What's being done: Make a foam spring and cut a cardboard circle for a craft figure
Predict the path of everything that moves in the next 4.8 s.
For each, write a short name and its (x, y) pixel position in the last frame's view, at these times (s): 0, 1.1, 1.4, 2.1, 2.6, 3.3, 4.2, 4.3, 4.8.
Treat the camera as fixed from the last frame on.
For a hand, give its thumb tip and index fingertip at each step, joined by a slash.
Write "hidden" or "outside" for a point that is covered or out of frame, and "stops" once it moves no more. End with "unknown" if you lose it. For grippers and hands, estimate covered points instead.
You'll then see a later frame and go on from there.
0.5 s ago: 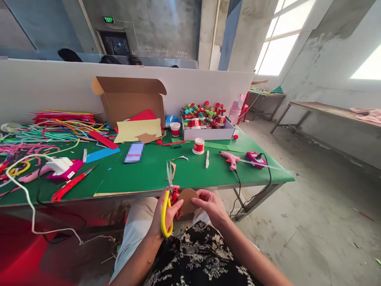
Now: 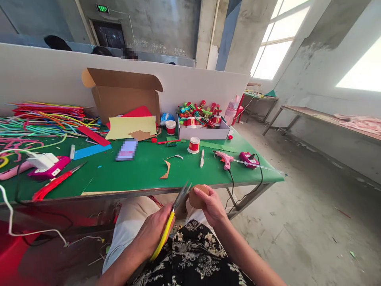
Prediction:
yellow-handled scissors: hidden (179, 217) (179, 218) (178, 219) (178, 220) (176, 224) (172, 229) stops
brown cardboard circle: (198, 196) (197, 202) (197, 202) (197, 203) (197, 204) (197, 205) (196, 209) stops
right hand: (195, 189)/(198, 190) (196, 197)/(197, 197) (195, 197)/(196, 197) (195, 198)/(195, 198) (194, 199)/(194, 198) (193, 201)/(195, 200) (192, 207)/(194, 206) (192, 207)/(194, 207) (191, 206)/(193, 203)

